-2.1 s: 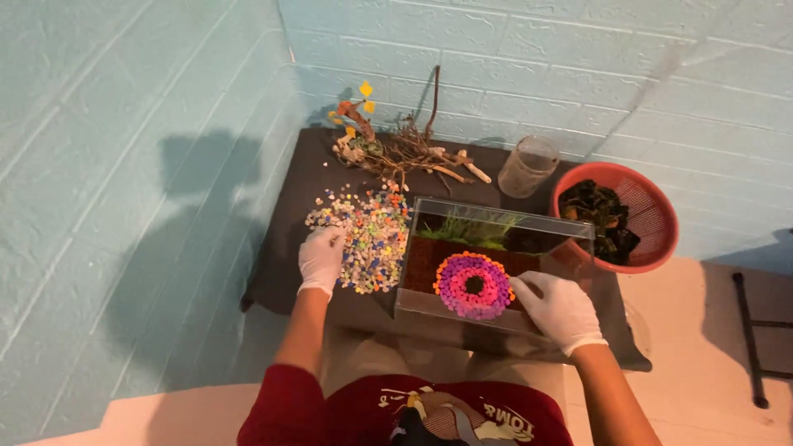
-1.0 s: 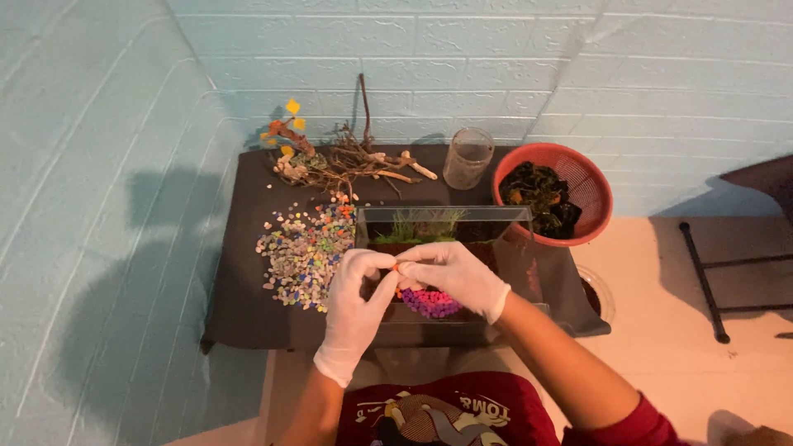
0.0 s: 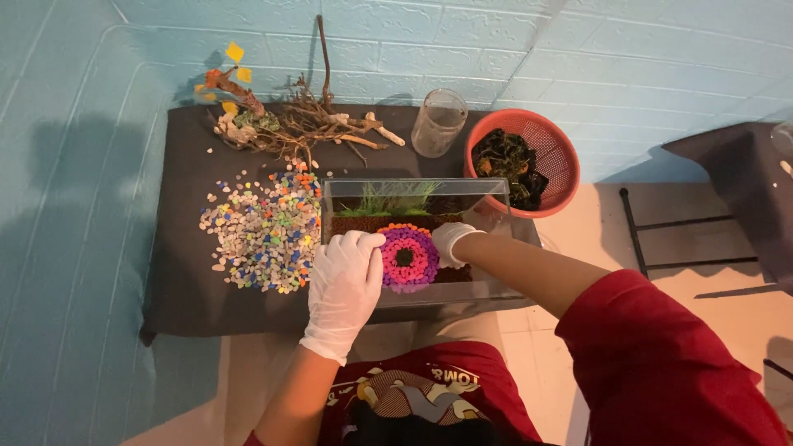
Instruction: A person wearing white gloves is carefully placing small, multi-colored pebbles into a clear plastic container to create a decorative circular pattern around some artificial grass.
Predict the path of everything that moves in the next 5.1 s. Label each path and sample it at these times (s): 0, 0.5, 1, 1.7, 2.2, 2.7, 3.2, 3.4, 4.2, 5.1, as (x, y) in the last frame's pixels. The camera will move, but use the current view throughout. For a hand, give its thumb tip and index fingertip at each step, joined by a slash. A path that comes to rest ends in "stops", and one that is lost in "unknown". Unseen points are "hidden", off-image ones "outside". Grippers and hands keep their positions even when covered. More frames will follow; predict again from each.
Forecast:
left hand: (375, 246)/(382, 243) (374, 246)/(382, 246) (373, 244)/(382, 247) (319, 243)/(336, 234) (319, 195)/(324, 178) (298, 206)/(295, 213) (276, 207)/(274, 184) (290, 181)/(287, 174) (374, 215)/(374, 201) (361, 220)/(361, 194)
right hand: (452, 267)/(456, 261) (444, 269)/(453, 263) (455, 267)/(463, 260) (447, 248)/(457, 246) (451, 249)/(454, 245) (451, 244)/(457, 249) (453, 245)/(456, 247) (452, 243)/(456, 244) (384, 220)/(375, 212) (455, 262)/(454, 263)

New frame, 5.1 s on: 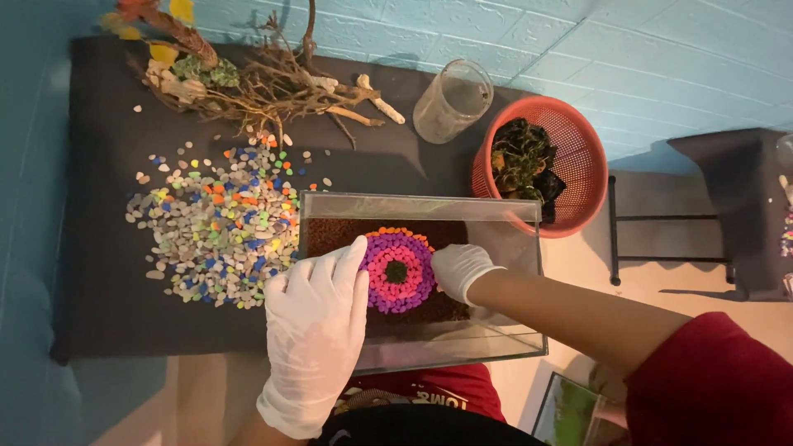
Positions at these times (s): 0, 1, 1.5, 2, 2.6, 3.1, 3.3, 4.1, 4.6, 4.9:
small orange pebble: hidden hidden hidden hidden hidden hidden hidden hidden (345, 250) (410, 285)
left hand: (361, 271)/(363, 236) (353, 276)/(358, 248) (348, 275)/(358, 253) (352, 278)/(364, 259) (343, 276)/(339, 218) (271, 268)/(278, 233) (262, 264)/(270, 238) (236, 186)/(234, 184) (356, 269)/(351, 255) (425, 311)/(423, 300)
right hand: (453, 280)/(451, 279) (446, 286)/(455, 290) (452, 285)/(456, 289) (460, 282)/(452, 276) (495, 261)/(476, 231) (495, 263)/(477, 248) (491, 267)/(473, 253) (481, 276)/(472, 265) (462, 291)/(448, 275) (418, 314)/(411, 290)

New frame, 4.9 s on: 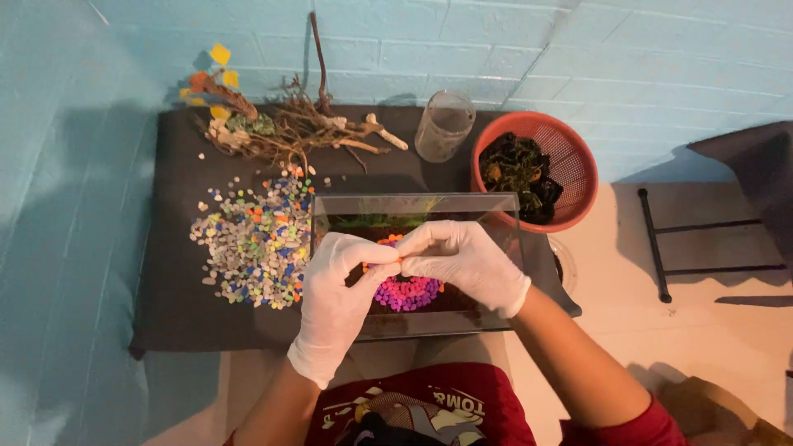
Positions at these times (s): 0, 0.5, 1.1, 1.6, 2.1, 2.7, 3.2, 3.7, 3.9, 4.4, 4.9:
small orange pebble: (400, 260) hidden hidden hidden (365, 291) (365, 291) (365, 291) hidden hidden hidden hidden
small orange pebble: hidden hidden hidden hidden hidden hidden (271, 230) (351, 266) (355, 273) (362, 287) (368, 298)
left hand: (398, 262)/(394, 250) (320, 255)/(316, 220) (313, 251)/(308, 216) (287, 251)/(284, 218) (232, 222)/(244, 225) (250, 216)/(246, 221) (271, 235)/(270, 216) (336, 257)/(309, 212) (311, 253)/(282, 213) stops
right hand: (398, 270)/(392, 252) (397, 278)/(387, 277) (353, 291)/(364, 289) (352, 288)/(364, 284) (398, 290)/(390, 286) (405, 280)/(400, 277) (374, 239)/(371, 232) (351, 257)/(343, 253) (368, 276)/(365, 286) (380, 290)/(370, 301) (369, 279)/(358, 295)

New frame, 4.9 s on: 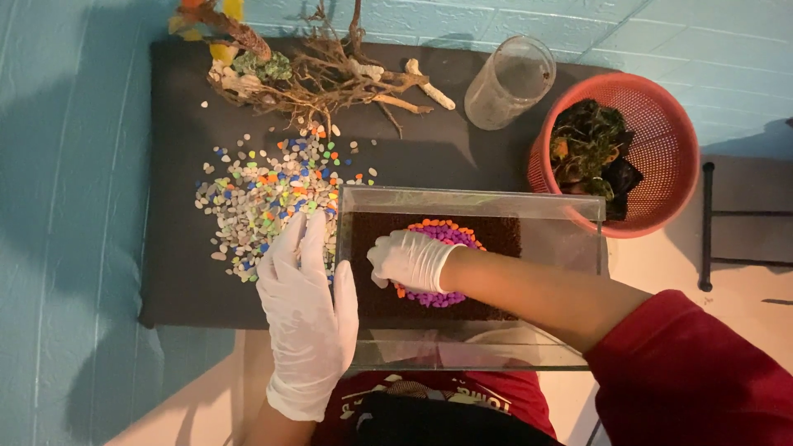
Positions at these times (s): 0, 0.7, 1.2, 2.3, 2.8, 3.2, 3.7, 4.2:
left hand: (339, 262)/(314, 216) (248, 226)/(249, 224) (274, 210)/(267, 214) (378, 266)/(345, 229) (353, 260)/(328, 215) (356, 259)/(333, 217) (357, 258)/(336, 215) (238, 219)/(240, 211)
right hand: (401, 266)/(388, 283) (409, 314)/(423, 311) (457, 314)/(459, 311) (420, 286)/(410, 288) (401, 285)/(396, 300) (412, 294)/(396, 292) (402, 285)/(394, 296) (421, 306)/(428, 298)

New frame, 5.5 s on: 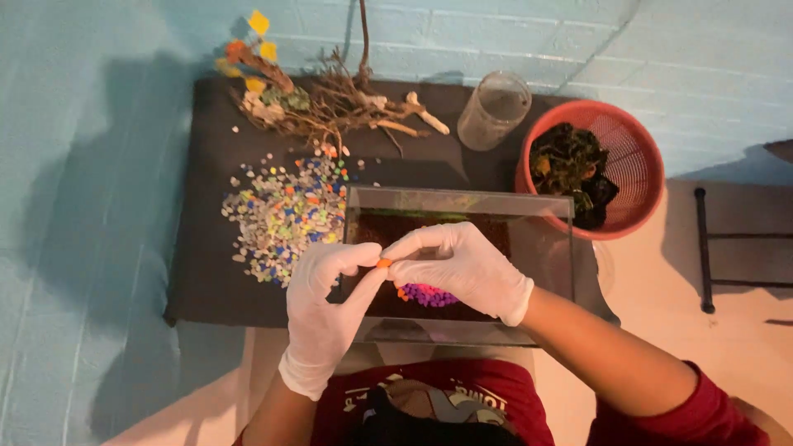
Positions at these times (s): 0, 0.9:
left hand: (386, 266)/(373, 244) (351, 255)/(338, 215)
right hand: (388, 271)/(380, 257) (408, 286)/(411, 289)

